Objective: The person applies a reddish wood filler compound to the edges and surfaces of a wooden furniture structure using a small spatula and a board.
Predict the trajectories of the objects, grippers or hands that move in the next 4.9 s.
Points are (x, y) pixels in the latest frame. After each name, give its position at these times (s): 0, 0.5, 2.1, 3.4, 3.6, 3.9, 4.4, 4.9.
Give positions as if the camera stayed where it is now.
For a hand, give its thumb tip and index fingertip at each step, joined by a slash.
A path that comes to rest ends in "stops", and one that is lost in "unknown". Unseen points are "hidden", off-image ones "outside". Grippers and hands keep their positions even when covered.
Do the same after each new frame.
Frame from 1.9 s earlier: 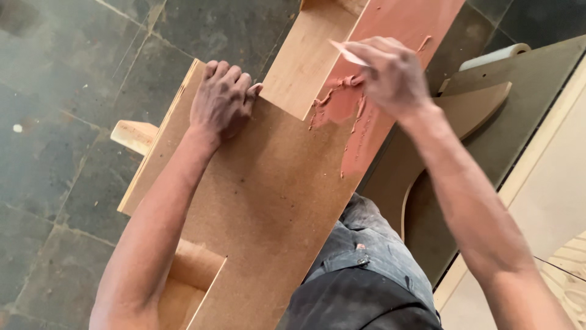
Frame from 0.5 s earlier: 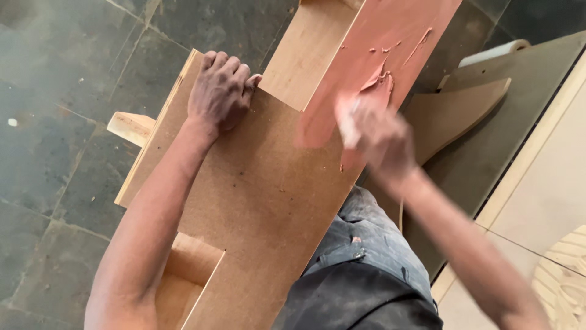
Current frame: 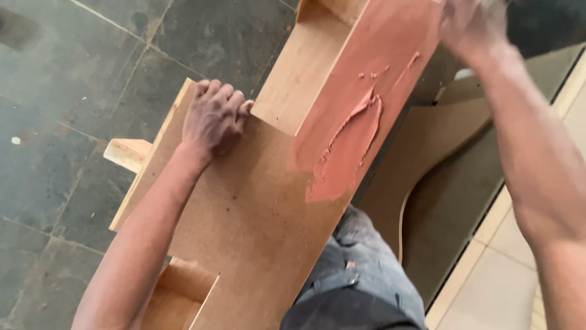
small flat metal spatula: (357, 74) (377, 6) (395, 49) (361, 112) (332, 155) (294, 291) (342, 206) (304, 113)
left hand: (248, 102)/(235, 108) (300, 92)/(290, 76) (299, 91)/(287, 66) (237, 231)/(212, 219) (240, 235)/(214, 220) (228, 241)/(207, 218) (211, 233)/(186, 224) (208, 222)/(173, 221)

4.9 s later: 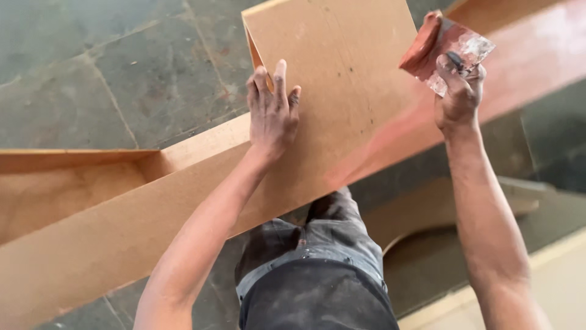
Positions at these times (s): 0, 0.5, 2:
small flat metal spatula: (449, 53) (294, 19) (267, 7)
left hand: (297, 90)/(280, 61) (270, 84)/(240, 63) (245, 85)/(213, 78)
right hand: (442, 61)/(447, 53) (310, 7)/(298, 5) outside/(267, 10)

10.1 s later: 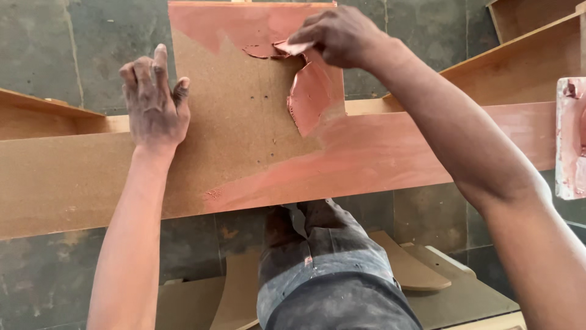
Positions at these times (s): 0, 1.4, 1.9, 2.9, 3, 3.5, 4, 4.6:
small flat metal spatula: (293, 48) (284, 9) (280, 167) (277, 75) (286, 110) (275, 90) (298, 172) (269, 137)
left hand: (187, 79)/(160, 51) (191, 76)/(158, 45) (208, 73)/(180, 39) (181, 87)/(159, 59) (181, 86)/(164, 60) (201, 78)/(175, 44) (201, 80)/(172, 45) (197, 68)/(164, 46)
right hand: (322, 45)/(297, 44) (296, 16)/(281, 15) (305, 158)/(280, 147) (296, 82)/(271, 78) (300, 121)/(281, 114) (303, 90)/(272, 84) (326, 159)/(296, 151) (296, 139)/(268, 131)

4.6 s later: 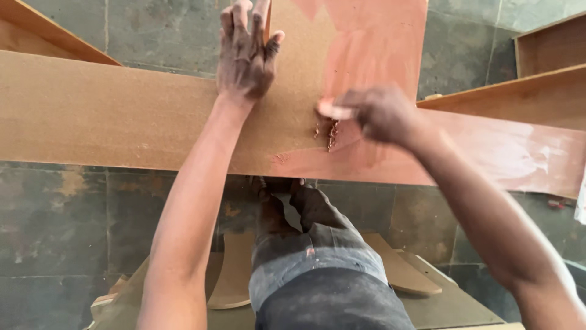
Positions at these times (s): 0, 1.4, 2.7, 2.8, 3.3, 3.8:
small flat metal spatula: (333, 110) (387, 46) (342, 190) (388, 176) (538, 246) outside
square mixing board with reddish filler: (581, 200) (581, 200) (581, 200) (581, 200) (581, 200) outside
left hand: (283, 28)/outside (281, 36)/outside (271, 31)/(256, 0) (265, 35)/outside (434, 191)/(443, 166) (512, 208)/(506, 215)
right hand: (359, 116)/(334, 104) (409, 52)/(383, 45) (362, 204)/(348, 185) (393, 191)/(389, 175) (537, 253)/(544, 239) outside

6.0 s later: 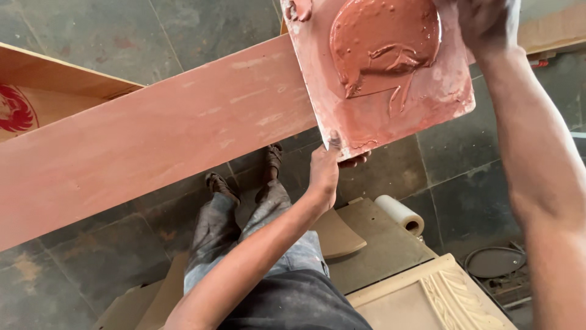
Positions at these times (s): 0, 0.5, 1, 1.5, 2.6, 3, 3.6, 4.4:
small flat metal spatula: hidden (484, 63) (393, 117) (381, 75) (383, 147) (374, 142) (433, 96) (356, 125)
left hand: (334, 131)/(358, 148) (337, 125)/(362, 142) (339, 125)/(356, 134) (352, 133)/(358, 129) (354, 154)/(358, 128) (356, 152)/(360, 131) (354, 146)/(358, 129) (353, 152)/(356, 131)
right hand: (461, 4)/(461, 6) (491, 69)/(479, 62) (414, 109)/(399, 104) (412, 92)/(384, 82) (421, 147)/(389, 140) (405, 147)/(380, 125) (442, 106)/(420, 88) (383, 118)/(354, 120)

